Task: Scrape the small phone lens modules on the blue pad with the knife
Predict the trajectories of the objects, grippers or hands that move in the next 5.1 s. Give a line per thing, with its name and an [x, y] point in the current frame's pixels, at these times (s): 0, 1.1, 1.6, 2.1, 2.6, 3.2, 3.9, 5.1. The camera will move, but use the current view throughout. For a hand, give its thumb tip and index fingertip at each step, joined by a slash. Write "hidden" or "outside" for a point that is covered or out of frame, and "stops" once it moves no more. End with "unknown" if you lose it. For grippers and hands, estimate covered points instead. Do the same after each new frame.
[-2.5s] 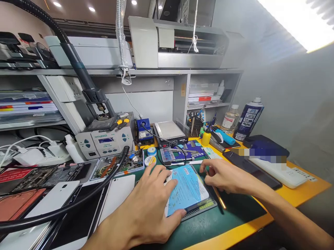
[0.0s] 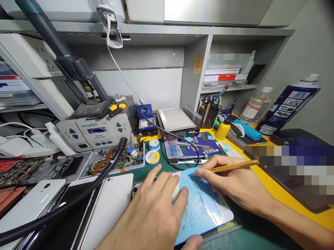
gold-handled craft knife: [225, 168] [236, 185] [240, 209] [245, 223] [249, 233] outside outside outside
left hand: [190, 231]/[188, 192] [188, 231]/[189, 193] [196, 237]/[190, 200] [199, 239]/[189, 200] [200, 240]/[188, 201] [198, 237]/[187, 201] [199, 237]/[187, 202] [206, 247]/[198, 226]
right hand: [197, 169]/[203, 178] [203, 176]/[207, 186] [203, 185]/[211, 198] [204, 193]/[211, 207] [205, 198]/[214, 214] [209, 213]/[216, 229] [215, 230]/outside [249, 240]/outside

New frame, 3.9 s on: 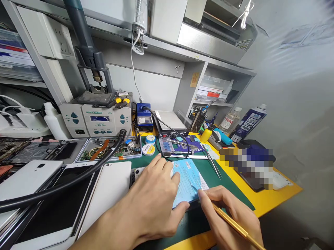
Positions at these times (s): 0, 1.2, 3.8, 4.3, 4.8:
gold-handled craft knife: [228, 219] [259, 219] hidden hidden hidden
left hand: [188, 200]/[179, 181] [192, 206]/[188, 194] outside outside unknown
right hand: [200, 193]/[204, 207] [220, 194]/[223, 214] unknown

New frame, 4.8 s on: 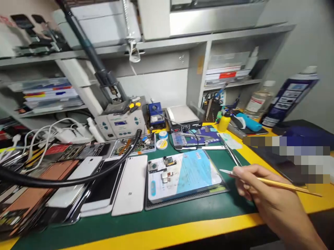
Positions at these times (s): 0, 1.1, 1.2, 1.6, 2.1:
gold-handled craft knife: hidden [285, 194] [285, 194] [283, 194] [276, 201]

